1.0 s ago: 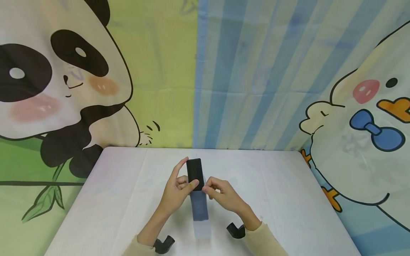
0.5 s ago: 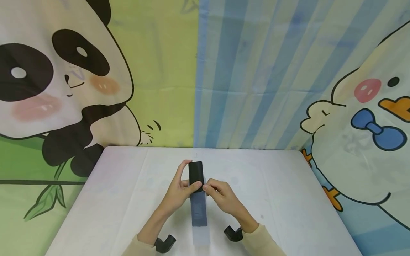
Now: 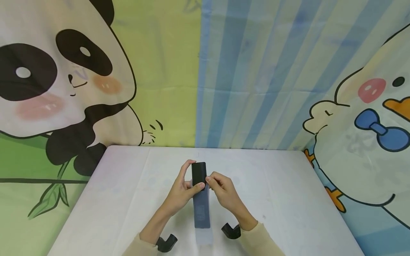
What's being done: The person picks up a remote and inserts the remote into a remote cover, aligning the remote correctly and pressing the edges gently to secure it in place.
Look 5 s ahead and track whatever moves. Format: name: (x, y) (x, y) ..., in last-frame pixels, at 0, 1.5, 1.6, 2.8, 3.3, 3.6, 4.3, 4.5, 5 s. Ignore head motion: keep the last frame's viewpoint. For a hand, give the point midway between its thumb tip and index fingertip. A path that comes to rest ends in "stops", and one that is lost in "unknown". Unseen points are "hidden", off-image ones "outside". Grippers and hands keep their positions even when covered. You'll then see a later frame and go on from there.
black remote control: (201, 195) (208, 200) (208, 202) (207, 200) (202, 198) stops
translucent silicone remote cover: (202, 213) (208, 218) (208, 219) (206, 213) (202, 208) stops
left hand: (197, 173) (195, 196) (196, 196) (196, 191) (200, 177) (195, 172) (200, 173) stops
right hand: (206, 185) (204, 172) (204, 173) (205, 173) (205, 172) (206, 193) (209, 190) (209, 186) (209, 184)

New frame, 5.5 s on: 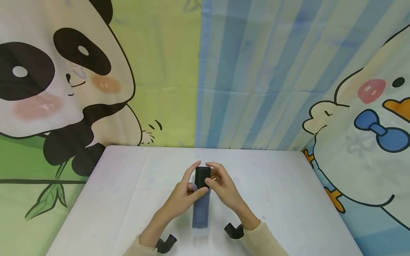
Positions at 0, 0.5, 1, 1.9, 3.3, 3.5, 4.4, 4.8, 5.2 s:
left hand: (200, 176) (198, 184) (195, 192) (192, 183) (198, 179) (199, 179) (201, 180) (195, 177) (197, 182)
right hand: (205, 173) (204, 174) (202, 175) (199, 175) (210, 194) (210, 193) (210, 182) (205, 188) (204, 189)

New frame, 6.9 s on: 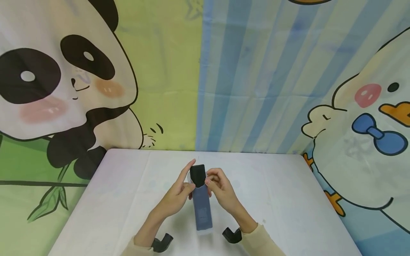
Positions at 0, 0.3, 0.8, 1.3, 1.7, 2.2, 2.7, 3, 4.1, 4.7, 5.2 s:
black remote control: (201, 198) (204, 199) (204, 202) (200, 206) (202, 203) (202, 200) (200, 200) (200, 201) (199, 205) (200, 205) (200, 201)
left hand: (193, 173) (197, 179) (192, 192) (190, 185) (192, 186) (195, 178) (196, 180) (196, 181) (197, 187) (198, 188) (201, 186)
right hand: (204, 179) (207, 173) (203, 176) (201, 179) (203, 178) (204, 177) (204, 181) (206, 182) (208, 198) (210, 193) (213, 179)

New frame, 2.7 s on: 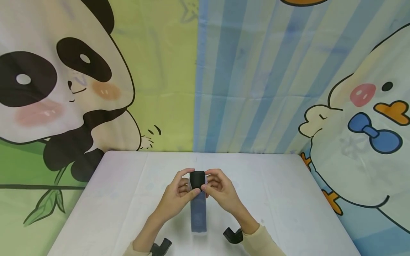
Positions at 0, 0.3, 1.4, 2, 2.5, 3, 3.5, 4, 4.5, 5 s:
black remote control: (198, 201) (198, 202) (196, 206) (197, 206) (198, 202) (200, 195) (204, 197) (205, 197) (208, 203) (209, 208)
translucent silicone remote cover: (199, 206) (198, 207) (196, 210) (197, 209) (198, 203) (200, 197) (204, 199) (205, 199) (208, 205) (209, 209)
left hand: (194, 181) (193, 182) (194, 188) (195, 189) (198, 186) (202, 182) (202, 180) (201, 185) (200, 195) (196, 196)
right hand: (202, 182) (204, 182) (206, 198) (207, 194) (210, 180) (212, 178) (210, 179) (206, 181) (205, 187) (207, 190)

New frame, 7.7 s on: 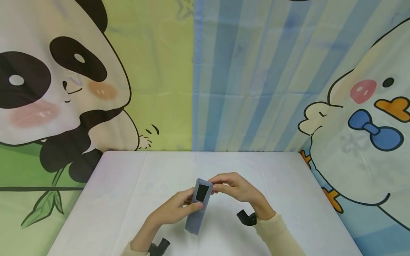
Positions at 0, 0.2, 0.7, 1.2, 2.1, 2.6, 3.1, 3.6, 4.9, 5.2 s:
black remote control: (199, 206) (198, 212) (197, 199) (200, 194) (209, 205) (205, 207) (204, 203) (202, 198) (194, 181) (196, 181)
translucent silicone remote cover: (199, 207) (198, 213) (197, 199) (200, 195) (209, 207) (205, 208) (204, 205) (202, 199) (194, 183) (196, 183)
left hand: (202, 198) (203, 203) (199, 195) (202, 189) (194, 192) (191, 194) (191, 195) (195, 197) (194, 184) (197, 185)
right hand: (209, 189) (212, 194) (211, 179) (209, 173) (207, 187) (200, 192) (199, 189) (200, 182) (204, 205) (206, 205)

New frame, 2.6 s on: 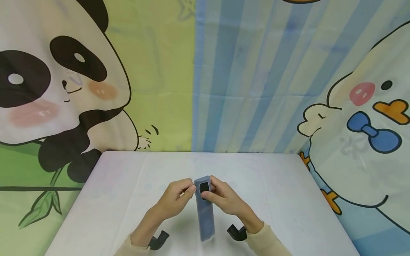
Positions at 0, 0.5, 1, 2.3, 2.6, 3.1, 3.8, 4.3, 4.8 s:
black remote control: (205, 208) (203, 204) (201, 198) (194, 182) (196, 182) (194, 182) (190, 181) (196, 175) (199, 183)
translucent silicone remote cover: (205, 209) (203, 205) (201, 200) (194, 183) (196, 183) (194, 183) (190, 182) (196, 176) (199, 184)
left hand: (190, 194) (191, 195) (194, 197) (193, 184) (197, 186) (197, 187) (190, 184) (185, 198) (185, 200)
right hand: (200, 193) (198, 190) (199, 183) (203, 206) (206, 205) (204, 197) (194, 198) (197, 192) (197, 203)

